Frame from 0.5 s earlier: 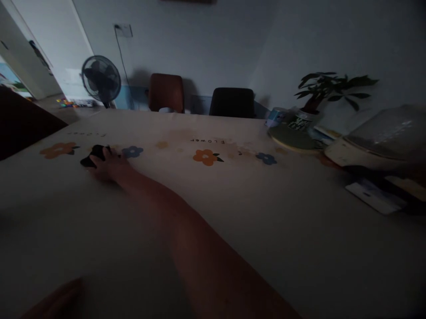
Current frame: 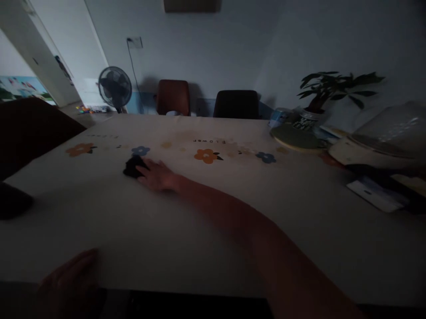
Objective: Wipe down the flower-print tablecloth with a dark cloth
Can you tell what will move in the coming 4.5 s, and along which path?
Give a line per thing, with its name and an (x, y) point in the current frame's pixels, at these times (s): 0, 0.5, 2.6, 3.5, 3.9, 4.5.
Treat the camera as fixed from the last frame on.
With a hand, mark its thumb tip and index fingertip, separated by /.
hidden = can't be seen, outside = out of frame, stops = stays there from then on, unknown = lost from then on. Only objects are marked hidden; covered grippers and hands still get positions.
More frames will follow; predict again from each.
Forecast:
dark wiping cloth: (135, 167) (191, 184) (189, 217) (140, 172) (102, 178) (173, 246)
right hand: (136, 179)/(135, 167) (224, 179)/(215, 176) unknown

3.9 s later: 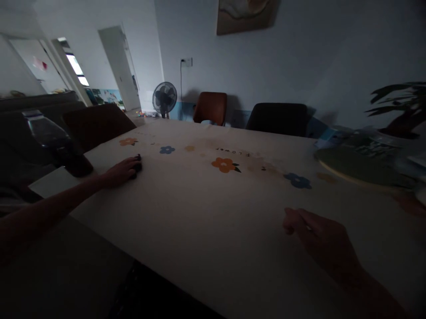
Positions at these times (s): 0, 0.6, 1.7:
dark wiping cloth: (135, 166) (169, 236) (295, 214)
left hand: (134, 170)/(140, 164) (159, 259)/(179, 235) (302, 211)/(303, 191)
right hand: (285, 210)/(291, 231) (275, 213)/(282, 234) (314, 198)/(303, 195)

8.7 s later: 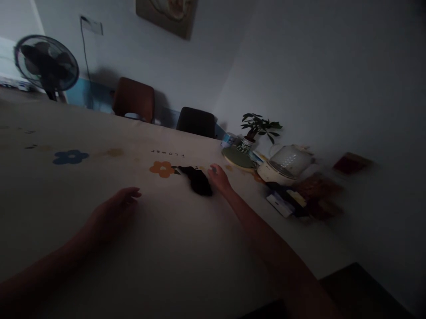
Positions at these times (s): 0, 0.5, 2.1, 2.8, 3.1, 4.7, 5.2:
dark wiping cloth: (198, 180) (191, 162) (207, 181) (208, 157) (204, 161) hidden (225, 188)
right hand: (208, 170)/(206, 163) (191, 160)/(191, 157) (206, 181)/(204, 175) (204, 156)/(208, 154) (205, 160)/(204, 157) unknown

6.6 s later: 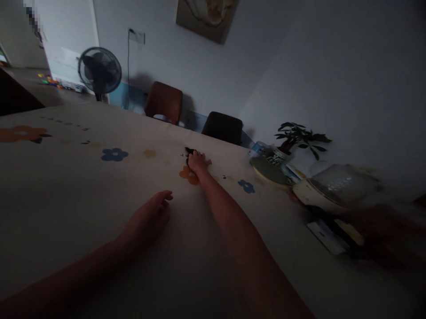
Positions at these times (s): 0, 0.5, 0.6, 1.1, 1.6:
dark wiping cloth: (190, 156) (175, 189) (176, 193) (261, 210) (277, 212)
right hand: (191, 154)/(191, 154) (179, 194)/(176, 183) (180, 198)/(177, 186) (265, 214)/(262, 205) (278, 211)/(276, 213)

